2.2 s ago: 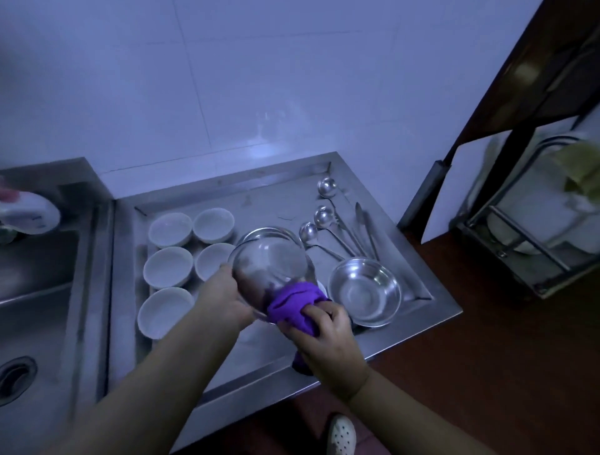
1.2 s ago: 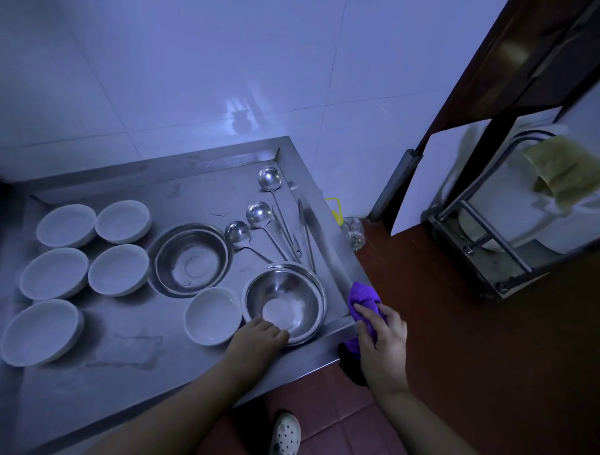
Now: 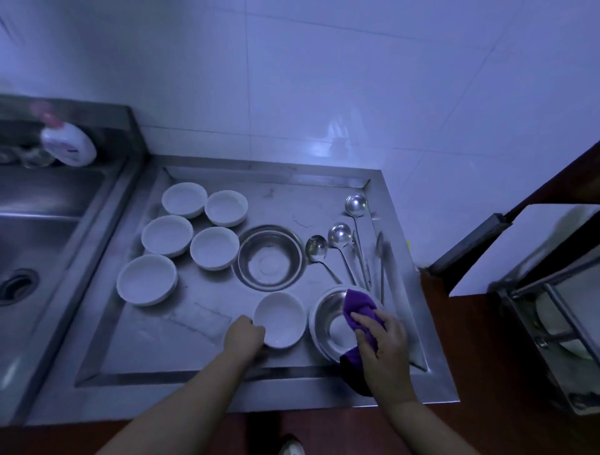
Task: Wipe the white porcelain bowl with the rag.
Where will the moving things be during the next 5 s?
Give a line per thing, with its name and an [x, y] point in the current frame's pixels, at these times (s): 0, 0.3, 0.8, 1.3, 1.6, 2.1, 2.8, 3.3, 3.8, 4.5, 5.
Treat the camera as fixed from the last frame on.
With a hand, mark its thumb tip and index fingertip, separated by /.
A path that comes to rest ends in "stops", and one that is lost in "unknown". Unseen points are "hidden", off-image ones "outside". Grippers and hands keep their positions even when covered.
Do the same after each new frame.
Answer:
purple rag: [360, 324] [322, 317] [205, 250] [112, 227] [91, 223] [54, 241] [74, 221] [83, 259] [67, 248] [55, 241] [45, 246]
white porcelain bowl: [279, 319] [239, 310] [148, 257] [46, 249] [38, 260] [49, 228] [55, 216] [42, 253] [55, 222] [38, 214] [25, 219]
left hand: [257, 331]/[253, 333] [216, 325]/[209, 319] [122, 279]/[106, 260] [21, 241]/[41, 225] [23, 232]/[37, 243] [17, 198]/[29, 218] [30, 184]/[37, 190] [42, 207]/[72, 216] [37, 194]/[25, 177] [6, 200]/outside [4, 211]/[16, 171]
right hand: [359, 330]/[351, 313] [323, 324]/[316, 309] [200, 257]/[203, 231] [95, 226]/[121, 190] [96, 289]/[85, 239] [40, 292]/[24, 270] [46, 273]/[71, 234] [87, 283]/[89, 267] [66, 262]/[59, 252] [52, 265]/[31, 240] [53, 249]/[46, 243]

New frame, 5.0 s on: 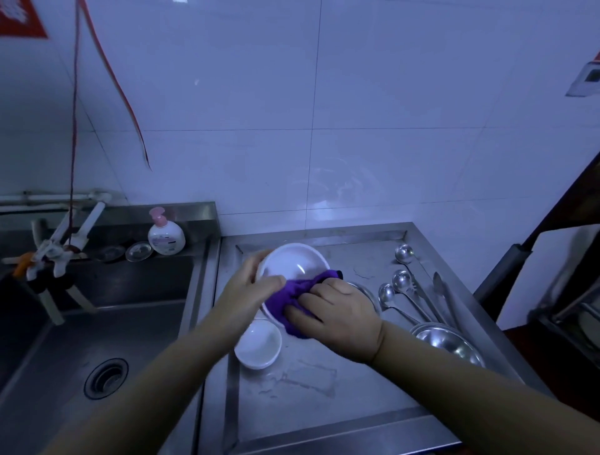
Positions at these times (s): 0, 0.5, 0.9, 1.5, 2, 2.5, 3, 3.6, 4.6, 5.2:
purple rag: [292, 300] [298, 312] [298, 296] [300, 334] [334, 333] [350, 303] [337, 286] [293, 295] [317, 317] [341, 320]
white porcelain bowl: [294, 281] [303, 289] [303, 276] [295, 317] [299, 324] [309, 302] [315, 309] [276, 295] [285, 307] [315, 308]
left hand: [283, 278]/[285, 252] [281, 288]/[288, 260] [296, 296]/[286, 272] [287, 301]/[300, 299] [288, 332]/[286, 330] [302, 321]/[316, 309] [318, 316]/[325, 299] [247, 296]/[265, 280] [257, 308]/[272, 293] [306, 301]/[323, 295]
right hand: [300, 301]/[291, 298] [307, 315]/[296, 312] [300, 307]/[294, 297] [313, 332]/[306, 334] [335, 343]/[312, 315] [334, 299]/[335, 263] [334, 281]/[321, 262] [298, 317]/[289, 300] [322, 286]/[304, 279] [337, 339]/[329, 317]

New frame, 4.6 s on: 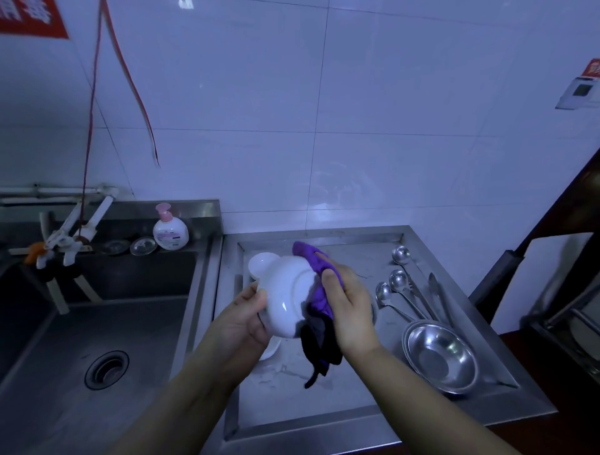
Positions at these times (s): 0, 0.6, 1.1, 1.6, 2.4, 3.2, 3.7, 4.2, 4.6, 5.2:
purple rag: [321, 300] [343, 304] [433, 339] [519, 354] [504, 344] [369, 319] [344, 325] [317, 320] [322, 290] [285, 257]
white porcelain bowl: [289, 295] [320, 297] [392, 315] [447, 332] [450, 346] [438, 354] stops
white porcelain bowl: [268, 347] [268, 347] [268, 347] [268, 347] [268, 347] [260, 333] [268, 339] [278, 318] [286, 291] [285, 267]
left hand: [265, 290]/[280, 277] [309, 288]/[325, 284] [379, 307]/[388, 304] [452, 348]/[449, 349] [443, 377]/[447, 373] [266, 342]/[259, 353] [260, 359]/[258, 350] [262, 318]/[260, 305] [275, 309]/[271, 277] [270, 263]/[277, 250]
right hand: [326, 271]/[309, 265] [338, 323]/[331, 301] [433, 351]/[420, 339] [515, 370]/[512, 343] [501, 358]/[496, 332] [368, 331]/[364, 311] [343, 337]/[338, 319] [312, 333]/[312, 305] [315, 292]/[315, 268] [281, 305]/[286, 261]

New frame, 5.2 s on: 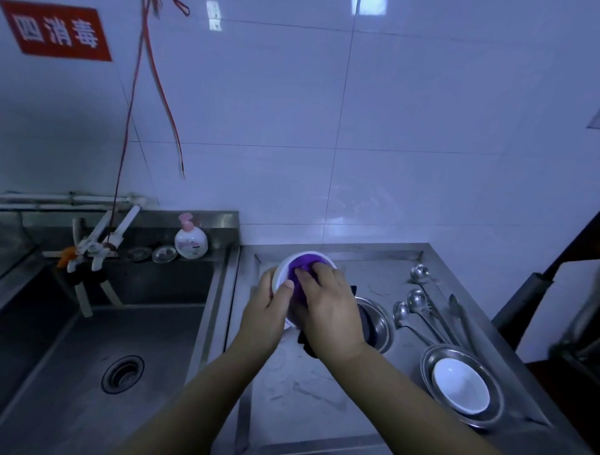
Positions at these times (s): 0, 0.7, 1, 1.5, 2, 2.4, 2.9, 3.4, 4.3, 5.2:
purple rag: [305, 274] [302, 286] [302, 269] [294, 275] [295, 289] [287, 307] [298, 295] [304, 272] [312, 298] [315, 317]
white porcelain bowl: [305, 284] [299, 294] [304, 283] [294, 290] [299, 274] [297, 291] [313, 272] [317, 258] [323, 276] [310, 301]
left hand: [291, 280]/[298, 267] [290, 268]/[305, 260] [290, 260]/[303, 255] [291, 259]/[305, 251] [281, 259]/[295, 239] [293, 268]/[313, 254] [293, 256]/[310, 236] [297, 257]/[301, 229] [300, 273]/[316, 243] [301, 288]/[309, 288]
right hand: [299, 323]/[305, 278] [317, 300]/[309, 307] [300, 314]/[289, 286] [313, 290]/[300, 290] [285, 338]/[282, 294] [301, 311]/[287, 305] [300, 299]/[292, 288] [311, 283]/[299, 270] [321, 298]/[311, 296] [333, 310]/[323, 312]

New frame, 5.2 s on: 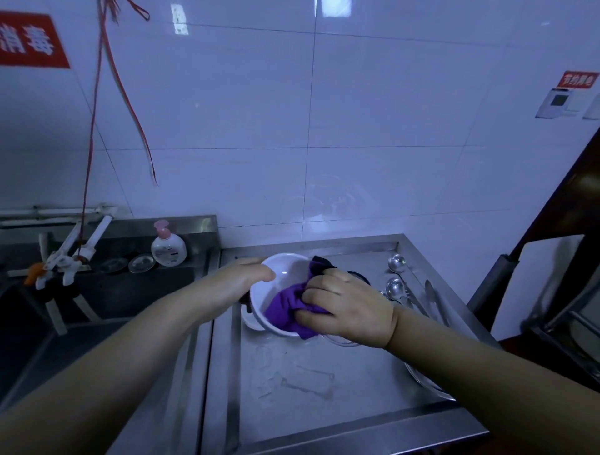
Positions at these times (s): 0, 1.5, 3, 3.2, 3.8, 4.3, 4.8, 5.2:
purple rag: [291, 308] [332, 272] [314, 267] [326, 263] [324, 278] [432, 303] [522, 338] [515, 340]
white porcelain bowl: [286, 294] [313, 274] [299, 271] [298, 257] [317, 261] [399, 278] [458, 322] [467, 332]
left hand: [275, 281]/[285, 281] [301, 275]/[309, 261] [290, 270]/[302, 259] [275, 254]/[284, 242] [303, 261]/[315, 260] [371, 276]/[376, 272] [456, 353]/[448, 351] [437, 401]/[446, 384]
right hand: [308, 299]/[298, 302] [338, 242]/[319, 229] [320, 236]/[302, 228] [335, 238]/[324, 221] [319, 299]/[304, 279] [436, 312]/[435, 283] [523, 344]/[522, 318] [514, 345]/[510, 320]

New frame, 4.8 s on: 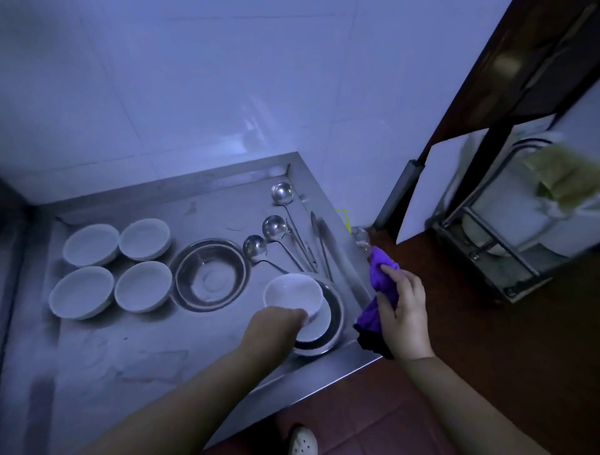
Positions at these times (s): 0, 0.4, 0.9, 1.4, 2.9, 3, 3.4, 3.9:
purple rag: [379, 293] [374, 291] [354, 281] [233, 266] [31, 275] [21, 263] outside outside
white porcelain bowl: [293, 297] [311, 301] [307, 302] [266, 300] stops
white porcelain bowl: [143, 286] [143, 286] [143, 286] [147, 286] [39, 280] [28, 280] outside outside
left hand: [306, 320]/[300, 317] [285, 374]/[294, 356] [298, 371]/[302, 352] [134, 302]/[127, 298] outside outside outside outside
right hand: [379, 298]/[381, 269] [374, 295]/[372, 268] [356, 287]/[351, 259] [241, 269]/[227, 244] [26, 269]/[7, 240] [17, 258]/outside outside outside

